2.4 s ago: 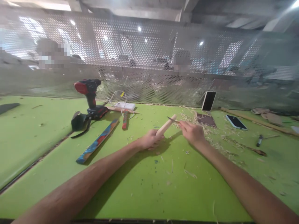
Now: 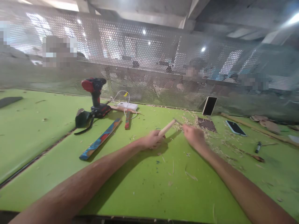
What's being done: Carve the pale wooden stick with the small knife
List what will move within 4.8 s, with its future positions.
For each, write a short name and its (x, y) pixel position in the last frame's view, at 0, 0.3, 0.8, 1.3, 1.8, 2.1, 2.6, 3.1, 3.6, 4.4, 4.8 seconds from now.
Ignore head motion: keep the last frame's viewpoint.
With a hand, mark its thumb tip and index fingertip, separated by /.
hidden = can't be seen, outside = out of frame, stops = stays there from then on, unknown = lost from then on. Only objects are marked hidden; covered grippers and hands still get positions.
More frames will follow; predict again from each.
small carving knife: (181, 124) (182, 122) (167, 131) (189, 121) (170, 130) (167, 133) (176, 128) (167, 131) (168, 131) (182, 124) (187, 123)
right hand: (184, 127)/(179, 130) (184, 125)/(180, 125) (170, 133)/(167, 133) (188, 122)/(186, 122) (173, 132)/(169, 133) (172, 134)/(167, 135) (178, 130)/(173, 130) (172, 132)/(166, 133) (171, 132)/(167, 133) (184, 127)/(179, 127) (188, 125)/(185, 124)

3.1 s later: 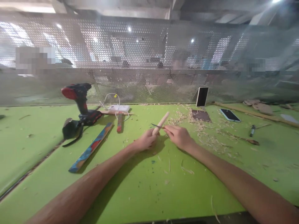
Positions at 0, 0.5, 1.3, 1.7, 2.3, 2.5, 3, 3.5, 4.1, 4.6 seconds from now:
pale wooden stick: (159, 126) (160, 127) (160, 128) (160, 128) (161, 128) (162, 127) (162, 129) (160, 128) (157, 136) (151, 139)
small carving knife: (161, 128) (162, 127) (176, 118) (181, 117) (181, 120) (181, 118) (179, 120) (172, 119) (172, 115) (164, 122)
left hand: (160, 137)/(158, 136) (161, 137)/(157, 136) (161, 138)/(159, 138) (162, 138)/(159, 137) (163, 134)/(159, 138) (162, 132)/(160, 137) (164, 134)/(159, 138) (163, 132)/(159, 138) (165, 136)/(161, 133) (165, 130)/(158, 134)
right hand: (167, 128)/(161, 129) (166, 128)/(162, 130) (178, 121)/(174, 122) (182, 118)/(179, 117) (180, 119)/(176, 120) (179, 118)/(178, 122) (176, 121)/(177, 127) (175, 118)/(173, 124) (163, 117)/(172, 125) (166, 122)/(165, 127)

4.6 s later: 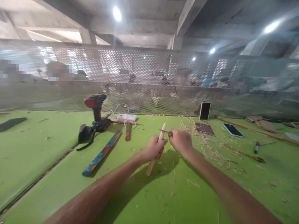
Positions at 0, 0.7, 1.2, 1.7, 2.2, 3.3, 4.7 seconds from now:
pale wooden stick: (156, 148) (155, 149) (155, 151) (154, 152) (152, 155) (151, 151) (154, 147)
small carving knife: (168, 133) (171, 127) (166, 134) (173, 131) (163, 140) (172, 132) (165, 139)
left hand: (170, 140)/(163, 144) (165, 139)/(163, 146) (166, 141)/(163, 147) (165, 146)/(162, 152) (163, 146)/(161, 154) (163, 144)/(161, 150) (159, 145)/(156, 148)
right hand: (170, 132)/(169, 138) (176, 129)/(174, 133) (170, 133)/(170, 138) (178, 134)/(175, 139) (167, 141)/(165, 147) (175, 134)/(172, 139) (169, 140)/(167, 144)

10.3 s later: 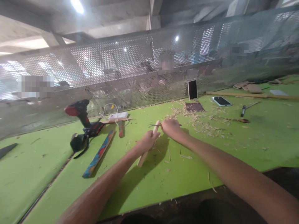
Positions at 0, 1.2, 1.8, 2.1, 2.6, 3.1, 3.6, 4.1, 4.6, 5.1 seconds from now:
small carving knife: (159, 125) (168, 116) (159, 128) (165, 122) (159, 126) (158, 129) (159, 125) (157, 129) (166, 119) (159, 127)
right hand: (164, 126)/(162, 130) (171, 118)/(170, 122) (163, 128)/(161, 132) (168, 125)/(168, 127) (163, 128)/(162, 133) (162, 130)/(161, 133) (163, 128)/(162, 132) (162, 129)/(161, 134) (171, 121)/(169, 125) (164, 127)/(162, 130)

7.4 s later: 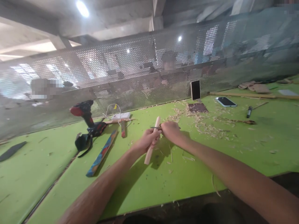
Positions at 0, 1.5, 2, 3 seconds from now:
small carving knife: (159, 128) (162, 125) (162, 126) (164, 123)
right hand: (163, 128)/(162, 134) (165, 126)/(164, 131) (166, 128)/(165, 131) (168, 125)/(167, 129)

